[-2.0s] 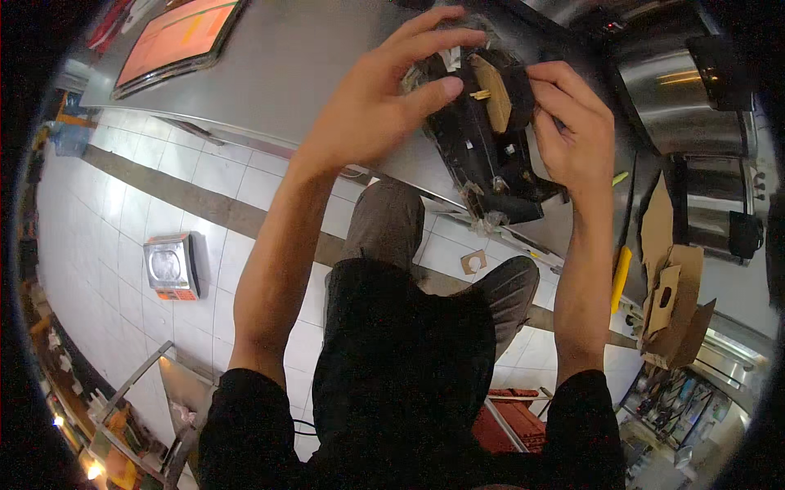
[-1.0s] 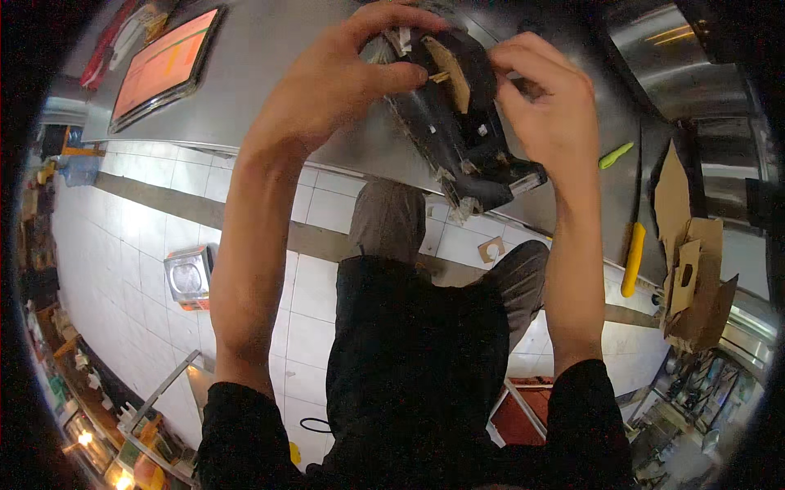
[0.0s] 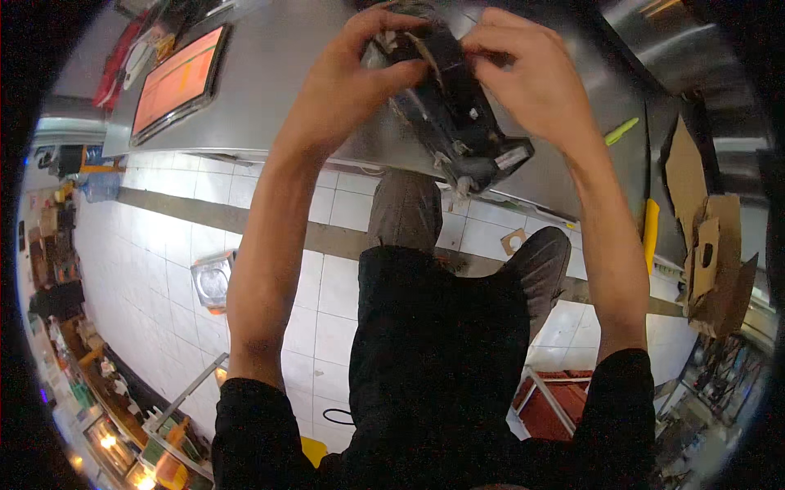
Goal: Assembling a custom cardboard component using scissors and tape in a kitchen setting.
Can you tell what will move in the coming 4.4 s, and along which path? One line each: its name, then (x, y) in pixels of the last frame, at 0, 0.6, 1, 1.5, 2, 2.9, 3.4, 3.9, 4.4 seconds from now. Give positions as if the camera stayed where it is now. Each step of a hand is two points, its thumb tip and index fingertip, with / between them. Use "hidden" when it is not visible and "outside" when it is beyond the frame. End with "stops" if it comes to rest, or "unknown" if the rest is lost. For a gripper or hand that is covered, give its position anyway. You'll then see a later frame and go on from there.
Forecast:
black tape dispenser: (451, 116) (434, 119) (432, 119) (429, 122) (419, 125) (385, 118) (388, 112) (384, 117) (399, 110)
black tape roll with cardboard sides and stick axle: (439, 56) (429, 60) (426, 59) (426, 57) (419, 57) (403, 49) (407, 38) (397, 40) (417, 43)
left hand: (425, 59)/(428, 26) (410, 60)/(434, 22) (408, 61)/(412, 18) (408, 70)/(402, 24) (402, 75)/(401, 33) (411, 84)/outside (428, 63)/(403, 32) (427, 57)/(399, 24) (431, 65)/(405, 19)
right hand: (486, 59)/(473, 45) (470, 55)/(465, 51) (483, 54)/(468, 47) (483, 59)/(470, 54) (487, 58)/(471, 51) (455, 72)/(445, 63) (457, 56)/(458, 53) (457, 56)/(451, 54) (453, 43)/(431, 14)

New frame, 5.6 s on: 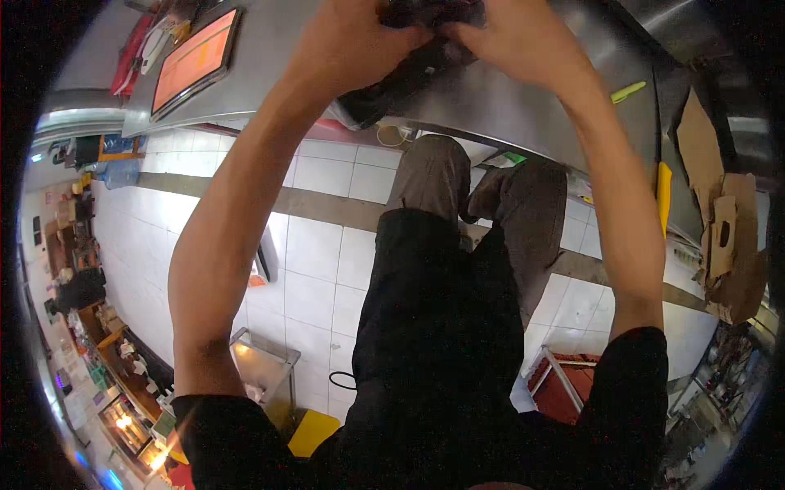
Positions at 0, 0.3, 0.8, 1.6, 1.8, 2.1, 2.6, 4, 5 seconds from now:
black tape dispenser: (402, 76) (393, 78) (390, 77) (428, 79) (441, 76) (439, 79) (426, 85) (449, 67) (449, 67)
black tape roll with cardboard sides and stick axle: (423, 12) (430, 18) (420, 11) (444, 32) (446, 28) (441, 32) (431, 27) (491, 236) (417, 230)
black-handled scissors: (542, 40) (542, 40) (542, 40) (542, 40) (542, 40) (542, 40) (542, 40) (542, 40) (527, 6)
left hand: (429, 27)/(407, 2) (414, 35)/(392, 8) (419, 28)/(392, 2) (439, 55)/outside (436, 64)/outside (441, 57)/outside (430, 59)/outside (492, 264)/(478, 214) (412, 239)/(420, 216)
right hand: (469, 24)/outside (458, 29)/outside (442, 50)/(436, 35) (470, 22)/(472, 29) (482, 20)/(484, 26) (472, 20)/(473, 32) (474, 30)/(474, 35) (514, 255)/(515, 244) (542, 22)/outside

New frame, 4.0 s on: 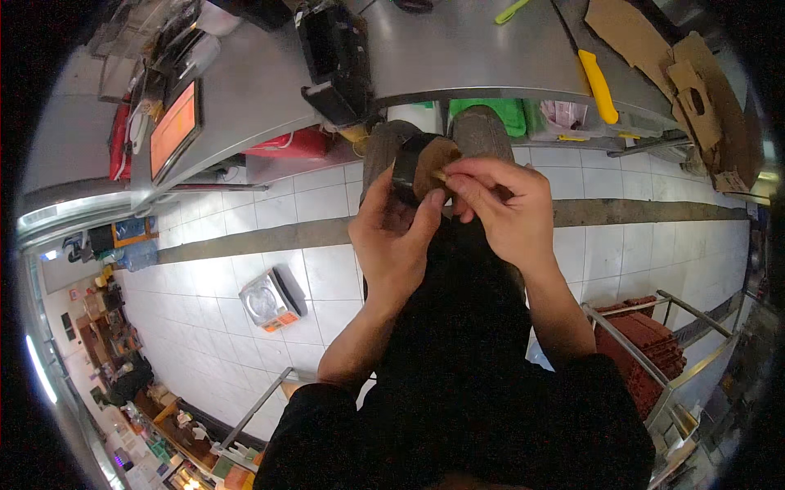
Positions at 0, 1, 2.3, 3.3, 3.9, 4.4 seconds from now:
black tape roll with cardboard sides and stick axle: (426, 170) (379, 199) (506, 213) (548, 228) (544, 217) (544, 217)
black-handled scissors: (405, 5) outside (526, 281) (527, 261) (520, 258) (521, 258)
left hand: (435, 193)/(410, 158) (373, 206)/(380, 189) (498, 234)/(494, 208) (539, 244)/(541, 227) (538, 232)/(539, 218) (540, 228)/(535, 212)
right hand: (454, 179)/(452, 170) outside (510, 304)/(532, 275) (511, 261)/(511, 271) (505, 263)/(498, 271) (505, 261)/(505, 273)

